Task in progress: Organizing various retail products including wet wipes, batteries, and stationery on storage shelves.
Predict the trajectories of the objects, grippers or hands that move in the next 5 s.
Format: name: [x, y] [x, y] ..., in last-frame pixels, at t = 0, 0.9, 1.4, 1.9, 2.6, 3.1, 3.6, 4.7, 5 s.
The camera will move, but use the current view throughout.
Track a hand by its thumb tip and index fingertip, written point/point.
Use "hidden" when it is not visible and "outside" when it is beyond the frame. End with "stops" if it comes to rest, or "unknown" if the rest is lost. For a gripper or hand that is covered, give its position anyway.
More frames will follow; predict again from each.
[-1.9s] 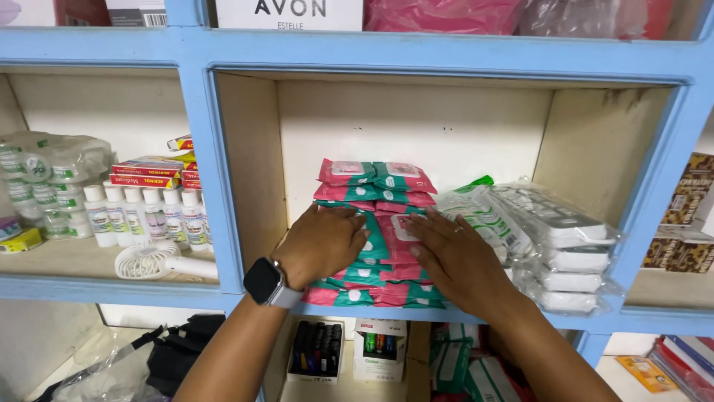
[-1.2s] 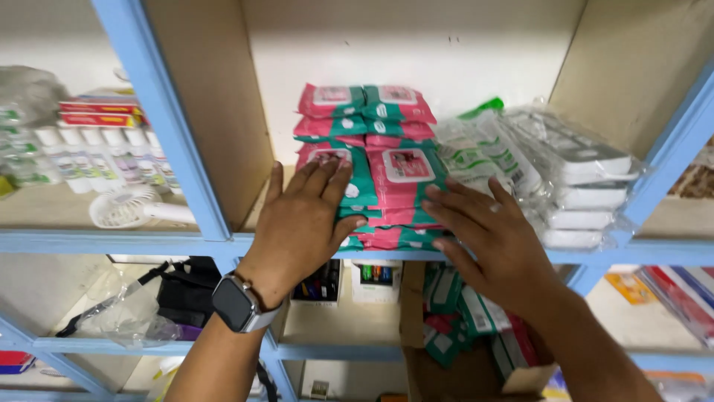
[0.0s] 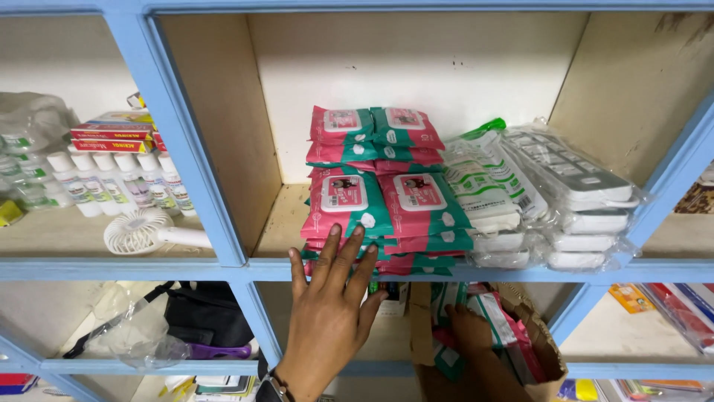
pink and teal wet wipes pack: hidden [486, 359] [459, 326] [426, 204] [418, 203] [427, 204] [426, 205] [438, 190] [438, 190]
pink and teal wet wipes pack: hidden hidden hidden hidden hidden hidden hidden [482, 299] [477, 330]
left hand: [382, 295]/[373, 250] outside/[472, 399] [434, 369]/[462, 369] [396, 245]/[429, 202] [428, 182]/[421, 167] [422, 190]/[418, 170] [430, 186]/[422, 174] [438, 400]/[436, 393] [447, 396]/[460, 367]
right hand: [441, 329]/[449, 313] [527, 341]/[532, 309] [526, 341]/[525, 299] [458, 251]/[442, 204] [455, 219]/[435, 178] [451, 228]/[431, 182] [455, 224]/[434, 176] [482, 319]/[483, 311] [508, 313]/[509, 303]

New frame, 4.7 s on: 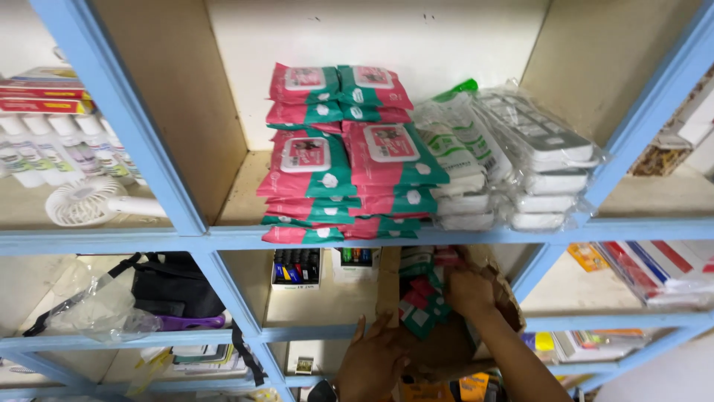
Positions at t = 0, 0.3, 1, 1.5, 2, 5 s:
pink and teal wet wipes pack: [448, 268] [442, 297] [429, 337] [282, 197] [291, 165] [298, 178]
left hand: [404, 365]/[403, 358] [412, 361]/[424, 333] [400, 377]/[412, 373] [312, 246]/[328, 227] [318, 194]/[322, 162] [441, 321]/[443, 318]
right hand: [449, 287]/[450, 279] [471, 280]/[472, 270] [475, 326]/[478, 298] [352, 212]/[335, 168] [374, 163]/[363, 142] unknown

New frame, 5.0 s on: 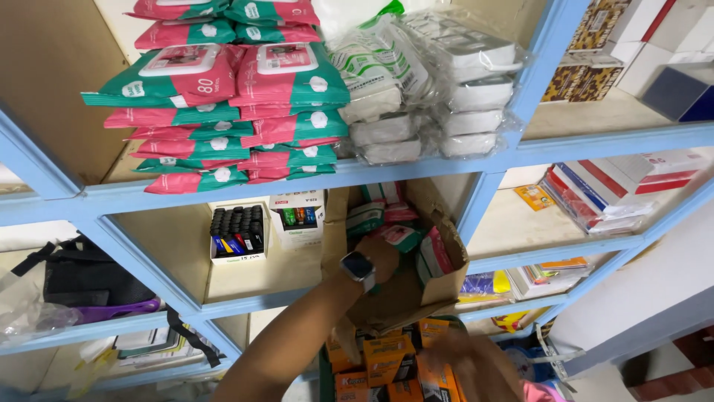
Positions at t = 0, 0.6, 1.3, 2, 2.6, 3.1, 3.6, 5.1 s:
pink and teal wet wipes pack: [395, 238] [377, 325] [259, 260] [226, 45] [244, 61] [165, 45] stops
pink and teal wet wipes pack: hidden hidden hidden hidden hidden hidden [373, 259] [355, 273]
left hand: [389, 276]/[391, 273] [378, 392]/[376, 382] [280, 302]/[318, 280] [263, 88]/[273, 36] [246, 77]/[257, 45] [236, 91]/[236, 50] [345, 297]/[352, 279] [339, 290]/[330, 235]

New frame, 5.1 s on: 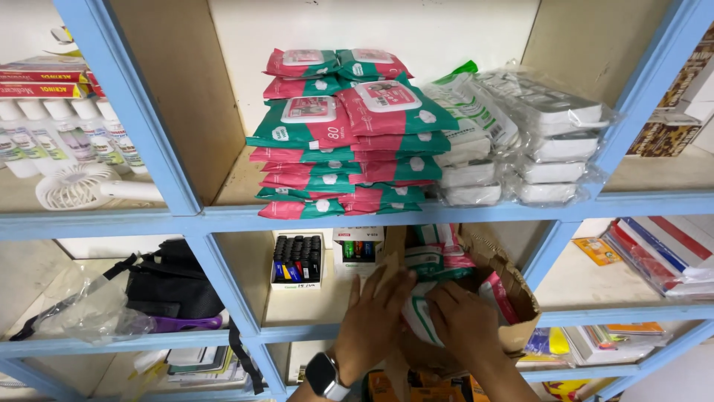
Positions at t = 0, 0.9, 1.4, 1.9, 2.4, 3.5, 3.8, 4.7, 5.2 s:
pink and teal wet wipes pack: [426, 310] [278, 100] [282, 92] [295, 105] [305, 109] stops
pink and teal wet wipes pack: hidden hidden hidden hidden hidden [429, 307] [429, 300] [443, 305] [458, 339]
left hand: [405, 326]/[401, 270] [282, 142]/[301, 107] [297, 70]/[306, 70] [330, 112]/[329, 91] [335, 103]/[337, 75] [396, 299]/[397, 301] [398, 301]/[398, 301] [417, 321]/[417, 306] [418, 378]/[423, 366]
right hand: [431, 306]/[432, 300] [353, 156]/[323, 99] [367, 86]/[366, 80] [373, 102]/[371, 93] [389, 102]/[387, 78] [437, 268]/[439, 264] [443, 272]/[442, 261] [495, 338]/[520, 324] unknown

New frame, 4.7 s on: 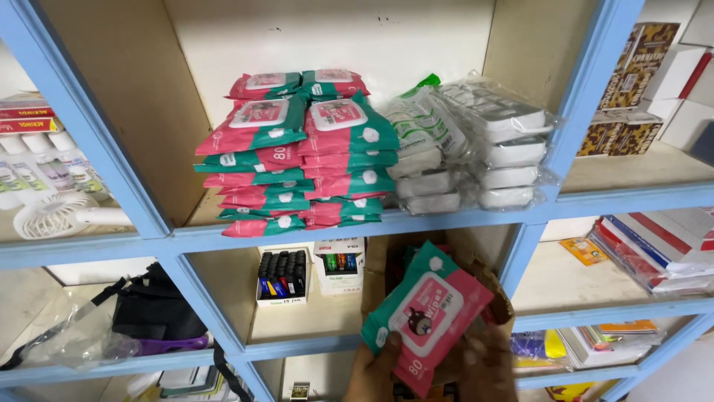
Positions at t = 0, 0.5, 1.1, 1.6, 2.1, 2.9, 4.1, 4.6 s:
pink and teal wet wipes pack: [427, 316] [446, 352] [350, 141] [328, 113] [338, 130] [337, 129] [345, 117] [345, 117]
left hand: [394, 334]/[395, 319] [397, 393]/[402, 381] [337, 209]/[355, 178] [337, 134]/[345, 106] [291, 128]/[297, 106] [291, 132]/[299, 110] [404, 345]/[398, 333] [405, 335]/[405, 326]

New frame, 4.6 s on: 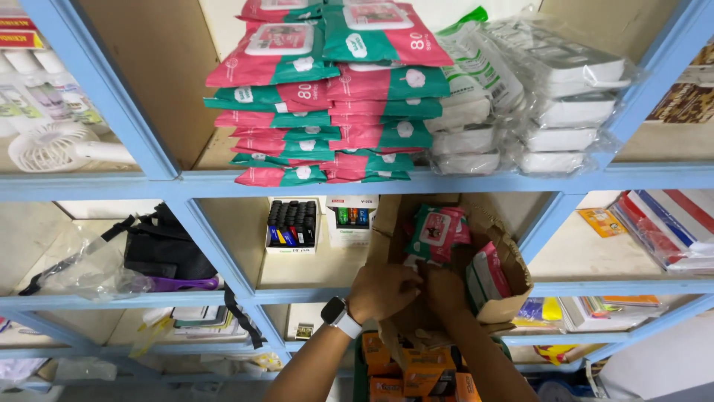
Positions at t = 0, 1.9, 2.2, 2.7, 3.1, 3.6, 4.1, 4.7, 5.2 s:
pink and teal wet wipes pack: [415, 271] [285, 226] outside [294, 30] [292, 29] [262, 25] stops
pink and teal wet wipes pack: [435, 232] [435, 232] [435, 232] [435, 232] [435, 232] [435, 232] [442, 237] [431, 243] [454, 268]
left hand: [418, 292]/[418, 282] [264, 318]/[242, 296] [238, 10]/outside outside/[323, 28] [350, 21]/[332, 40] [399, 308]/[407, 293] [403, 294]/[398, 294] [408, 292]/[406, 291] [398, 332]/[415, 314]
right hand: [422, 285]/[419, 263] [503, 270]/[481, 211] outside [369, 25]/[371, 28] [373, 20]/[367, 10] [412, 249]/[415, 231] [439, 240]/[451, 235] [431, 251]/[447, 241] [446, 297]/[469, 276]

